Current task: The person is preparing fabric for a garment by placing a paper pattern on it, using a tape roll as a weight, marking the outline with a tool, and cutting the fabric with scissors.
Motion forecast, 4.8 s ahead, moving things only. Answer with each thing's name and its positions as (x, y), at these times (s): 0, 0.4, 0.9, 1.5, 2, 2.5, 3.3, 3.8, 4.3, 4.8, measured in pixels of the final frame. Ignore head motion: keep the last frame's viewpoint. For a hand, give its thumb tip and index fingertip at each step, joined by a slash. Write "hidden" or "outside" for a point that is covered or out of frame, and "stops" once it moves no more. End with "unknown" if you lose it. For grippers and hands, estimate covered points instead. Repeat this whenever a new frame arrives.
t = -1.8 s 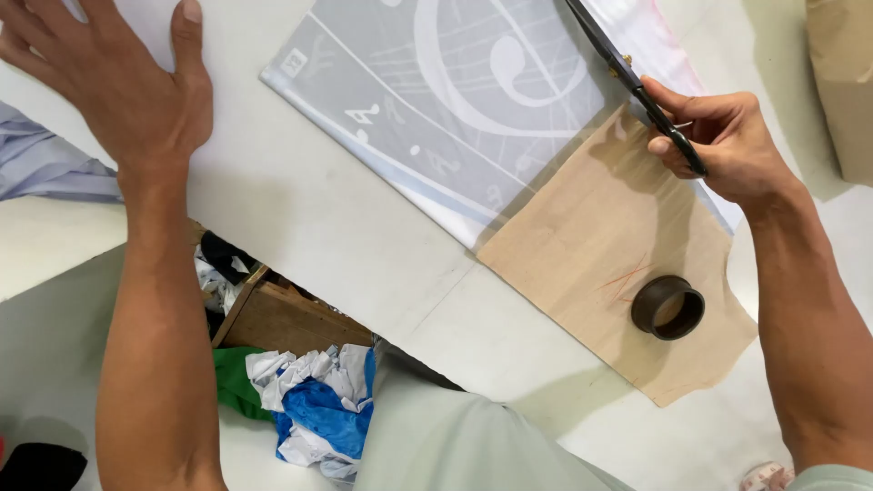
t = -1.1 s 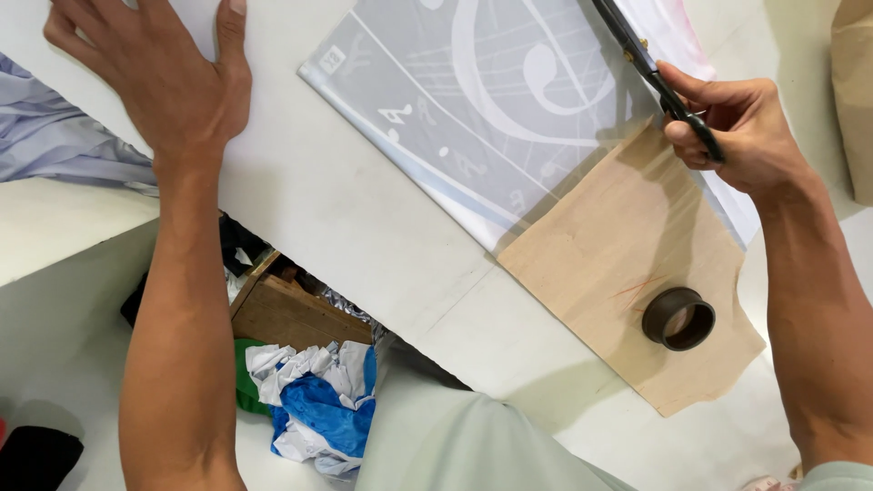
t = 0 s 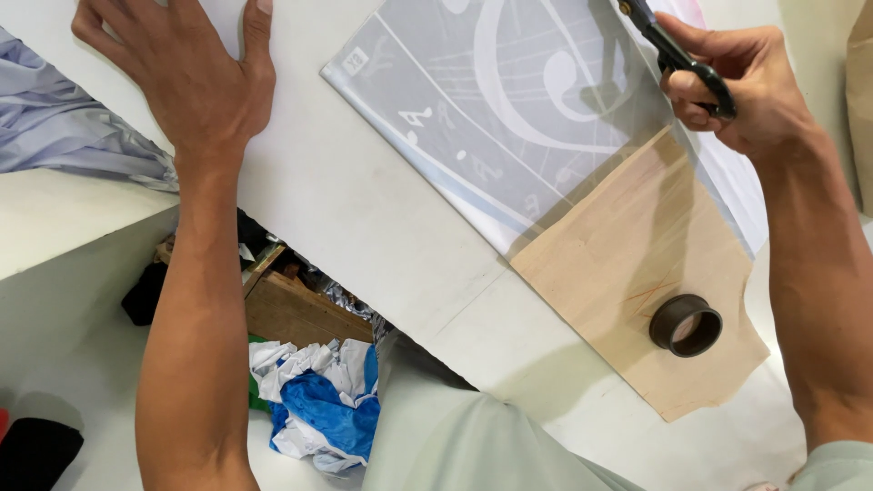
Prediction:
black tailor's scissors: (647, 22) (647, 22) (657, 29) (757, 450) outside (701, 475) (751, 487) stops
dark tape roll: (686, 325) (686, 325) (686, 325) (686, 325) (686, 325) (686, 325) (683, 317) (791, 326) (830, 350) (830, 350)
brown paper pattern: (641, 276) (641, 276) (641, 276) (641, 276) (641, 276) (641, 276) (641, 276) (641, 276) (641, 276) (687, 332)
white fabric offcut strip: (728, 184) (728, 184) (728, 184) (728, 184) outside (311, 142) hidden hidden hidden hidden
left hand: outside outside outside outside outside (333, 340)/(342, 292) (573, 442)/(569, 435) (594, 461)/(586, 454) (584, 435)/(571, 444) (587, 426)/(577, 434)
right hand: (663, 83)/(653, 24) (655, 73)/(643, 10) (645, 66)/outside (703, 480)/(750, 461) outside (660, 468)/(690, 486) (668, 356)/(751, 342) (796, 349)/(849, 350) (773, 362)/(781, 369) (795, 380)/(805, 390)

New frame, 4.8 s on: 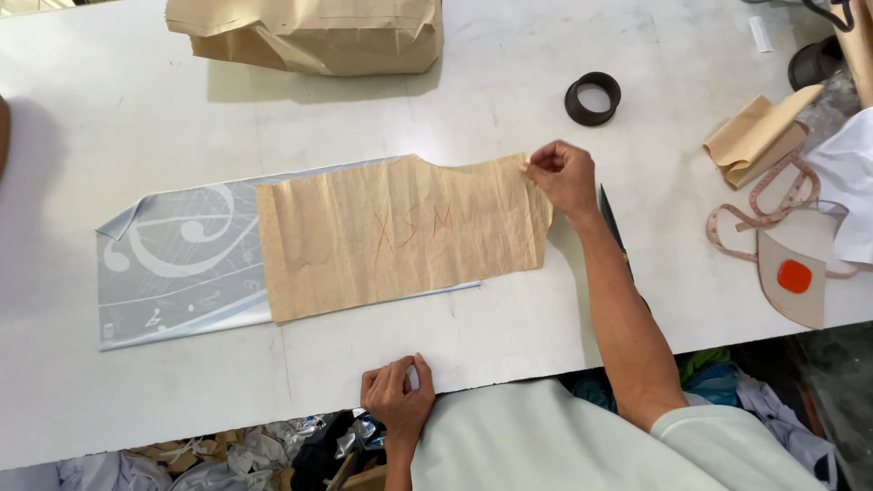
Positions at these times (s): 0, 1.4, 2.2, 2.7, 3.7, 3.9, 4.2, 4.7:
brown paper pattern: (402, 235) (605, 146) (665, 152) (701, 155) stops
grey-blue music-print garment panel: (188, 262) (188, 262) (322, 249) (320, 268) (351, 296) (337, 300) (358, 283) (460, 349)
left hand: (414, 354)/(418, 366) (373, 370)/(374, 373) (130, 374)/(124, 352) (131, 375)/(134, 372) (168, 361)/(158, 352) (149, 335)/(145, 339) (258, 305)/(242, 283) (461, 381)/(462, 346)
right hand: (523, 166)/(533, 163) (573, 214)/(567, 182) (480, 288)/(481, 268) (482, 307)/(476, 303) (491, 298)/(487, 288) (499, 274)/(504, 270) (434, 276)/(451, 237) (472, 383)/(469, 362)

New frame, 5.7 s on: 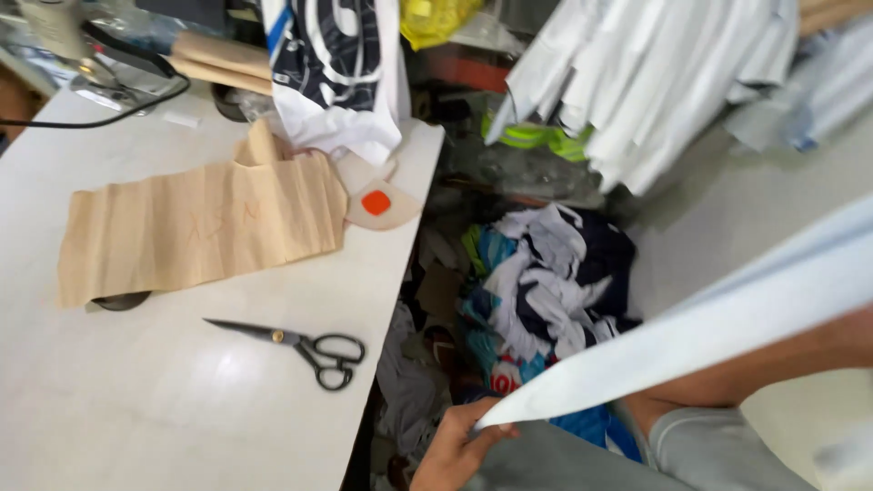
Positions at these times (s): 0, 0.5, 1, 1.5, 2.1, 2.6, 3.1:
brown paper pattern: (205, 228) (205, 228) (205, 228) (205, 228) (205, 228) (210, 230) (225, 178)
left hand: (510, 421)/(525, 413) (465, 288)/(464, 274) (342, 337)/(316, 327) (376, 327)/(310, 318) (355, 356)/(312, 344) (349, 335)/(314, 339) (322, 305)/(295, 309)

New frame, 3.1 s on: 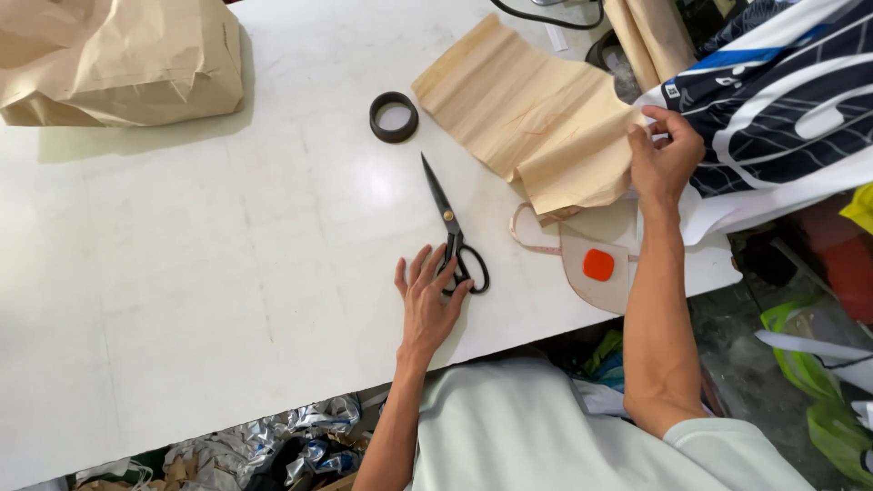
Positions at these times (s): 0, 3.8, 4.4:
brown paper pattern: (532, 120) (506, 82) (506, 82)
music-print fabric sheet with white border: (777, 123) (207, 324) (212, 284)
left hand: (473, 279)/(456, 257) outside (60, 299)/(32, 287)
right hand: (634, 129)/(645, 108) (414, 122)/(419, 113) (310, 249)/(348, 222)

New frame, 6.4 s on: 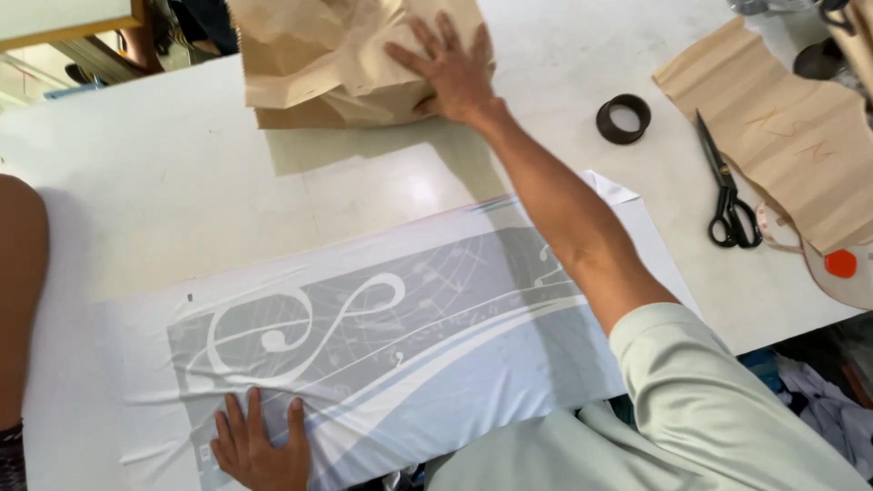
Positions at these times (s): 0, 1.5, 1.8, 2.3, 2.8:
music-print fabric sheet with white border: (396, 355) (423, 344) (418, 327) (420, 335) (416, 379)
brown paper bag: (362, 55) (660, 26) hidden hidden hidden
left hand: (295, 401)/(254, 393) (286, 370)/(245, 362) (287, 298)/(243, 287) (261, 327)/(208, 314) (229, 455)/(180, 440)
right hand: (414, 110)/(387, 41) (657, 159)/(671, 130) (598, 156)/(612, 117) (580, 215)/(594, 188) (647, 279)/(647, 263)

